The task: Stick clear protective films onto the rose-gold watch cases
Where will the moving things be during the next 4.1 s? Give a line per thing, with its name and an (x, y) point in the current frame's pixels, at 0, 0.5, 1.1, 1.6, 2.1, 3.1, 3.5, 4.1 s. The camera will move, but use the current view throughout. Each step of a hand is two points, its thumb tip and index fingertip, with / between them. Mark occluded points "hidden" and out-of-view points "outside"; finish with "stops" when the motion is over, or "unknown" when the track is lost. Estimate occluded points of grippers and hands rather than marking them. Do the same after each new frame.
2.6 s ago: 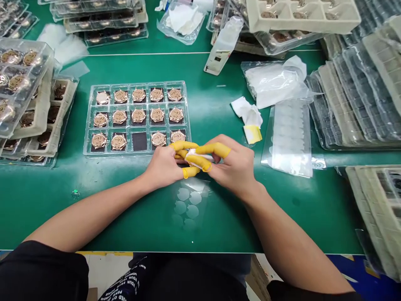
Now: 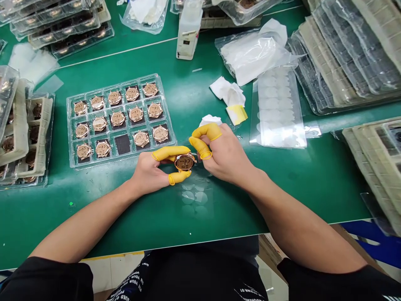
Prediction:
rose-gold watch case: (185, 162) (178, 152) (180, 154) stops
left hand: (187, 174)/(188, 151) (185, 167)/(181, 143) (185, 169)/(185, 143) stops
right hand: (194, 141)/(192, 142) (185, 153)/(185, 151) (184, 153)/(185, 152) (186, 145)/(192, 145) (182, 153)/(187, 152) stops

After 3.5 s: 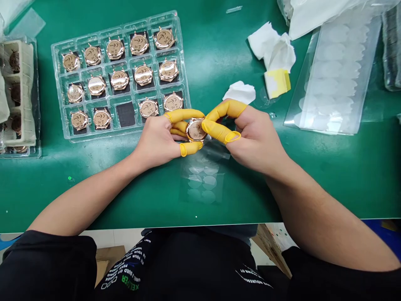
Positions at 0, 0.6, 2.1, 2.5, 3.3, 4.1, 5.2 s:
yellow and white pad: (278, 82) (278, 82) (278, 82) (278, 82) (278, 82) (261, 82) (219, 124)
right hand: (197, 127)/(204, 129) (196, 128)/(205, 130) (198, 127)/(205, 130) (197, 126)/(205, 130) (216, 111)/(220, 111) (246, 100)/(272, 90) (207, 129)/(218, 126)

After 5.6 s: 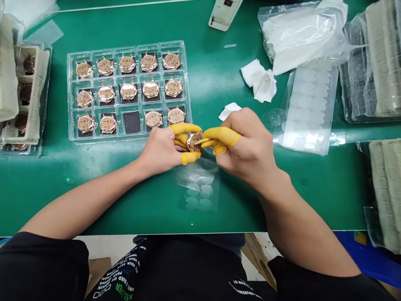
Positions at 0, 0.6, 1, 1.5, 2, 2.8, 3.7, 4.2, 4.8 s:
rose-gold watch case: (195, 142) (202, 139) (128, 124) stops
rose-gold watch case: (108, 125) (108, 125) (108, 125) (103, 127) (134, 114) (194, 137) (192, 138) (192, 135) (192, 133)
small white wiping cloth: (229, 111) (229, 111) (229, 111) (229, 111) (229, 111) (235, 103) (206, 146) (230, 103) (230, 103)
yellow and white pad: (206, 140) (214, 132) (219, 128) (227, 121) stops
clear sheet of round protective films: (200, 187) (197, 189) (192, 190) hidden hidden (199, 179) (200, 183) (205, 176) (206, 175)
left hand: (198, 158)/(201, 132) (201, 158)/(205, 123) (200, 157)/(198, 150) unknown
right hand: (221, 133)/(210, 142) (203, 132)/(204, 117) (134, 115)/(132, 114) (113, 117)/(109, 115) (134, 117)/(130, 98) (230, 108)/(232, 107) (191, 137)/(197, 134) (211, 139)/(207, 124) (223, 135)/(216, 136)

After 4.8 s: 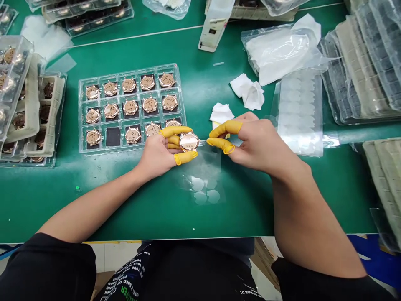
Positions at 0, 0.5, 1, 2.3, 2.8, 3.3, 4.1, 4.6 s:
clear sheet of round protective films: (204, 180) (204, 183) (203, 184) (201, 184) (201, 184) (191, 183) (178, 188) (179, 190)
right hand: (218, 142)/(212, 143) (197, 143)/(201, 139) (191, 142)/(194, 142) (193, 140)/(194, 141) (193, 138)/(195, 140) (181, 151)/(192, 145) (186, 148)/(189, 132) (185, 142)/(193, 129)

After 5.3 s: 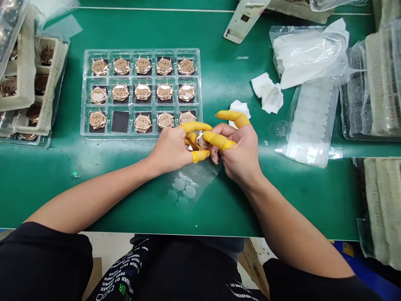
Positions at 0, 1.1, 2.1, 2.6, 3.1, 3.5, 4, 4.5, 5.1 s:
rose-gold watch case: (203, 141) (205, 140) (117, 122) stops
rose-gold watch case: (98, 120) (98, 120) (98, 120) (97, 124) (171, 118) (212, 140) (209, 133) (203, 136) (204, 139)
small white wiping cloth: (239, 110) (239, 110) (239, 110) (239, 110) (239, 110) (239, 110) (236, 114) (204, 138) (213, 139)
clear sheet of round protective films: (187, 185) (187, 183) (189, 189) (190, 186) (191, 183) (192, 181) (199, 176) (194, 184) (196, 184)
left hand: (208, 155)/(210, 131) (209, 156)/(210, 132) (200, 145)/(201, 139) unknown
right hand: (202, 135)/(220, 117) (205, 136)/(219, 116) (113, 118)/(115, 118) (112, 124)/(108, 121) (154, 123)/(162, 95) (199, 146)/(206, 124) (236, 111)/(237, 109) (207, 138)/(208, 137) (210, 136)/(209, 134)

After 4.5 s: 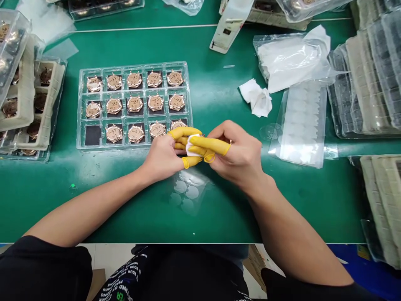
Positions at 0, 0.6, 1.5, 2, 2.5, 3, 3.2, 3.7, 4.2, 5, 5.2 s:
small white wiping cloth: (195, 146) (203, 147) (225, 118) stops
clear sheet of round protective films: (189, 191) (190, 191) (198, 183) (206, 184) (199, 183) (196, 188) (196, 188) (207, 183) (204, 181) stops
left hand: (201, 164)/(200, 136) (202, 163)/(199, 137) (204, 159)/(196, 132) (206, 164)/(199, 137) (205, 165)/(199, 137) (205, 164)/(198, 136) (207, 166)/(199, 136) (207, 169)/(201, 138) (203, 164)/(199, 137) stops
right hand: (197, 146)/(199, 145) (200, 144)/(200, 142) (215, 132)/(217, 116) (215, 149)/(208, 144) (215, 149)/(205, 142) (209, 152)/(201, 143) (210, 151)/(206, 150) (209, 136)/(211, 137) (212, 142)/(214, 142) (199, 145)/(203, 146) (199, 145)/(204, 146)

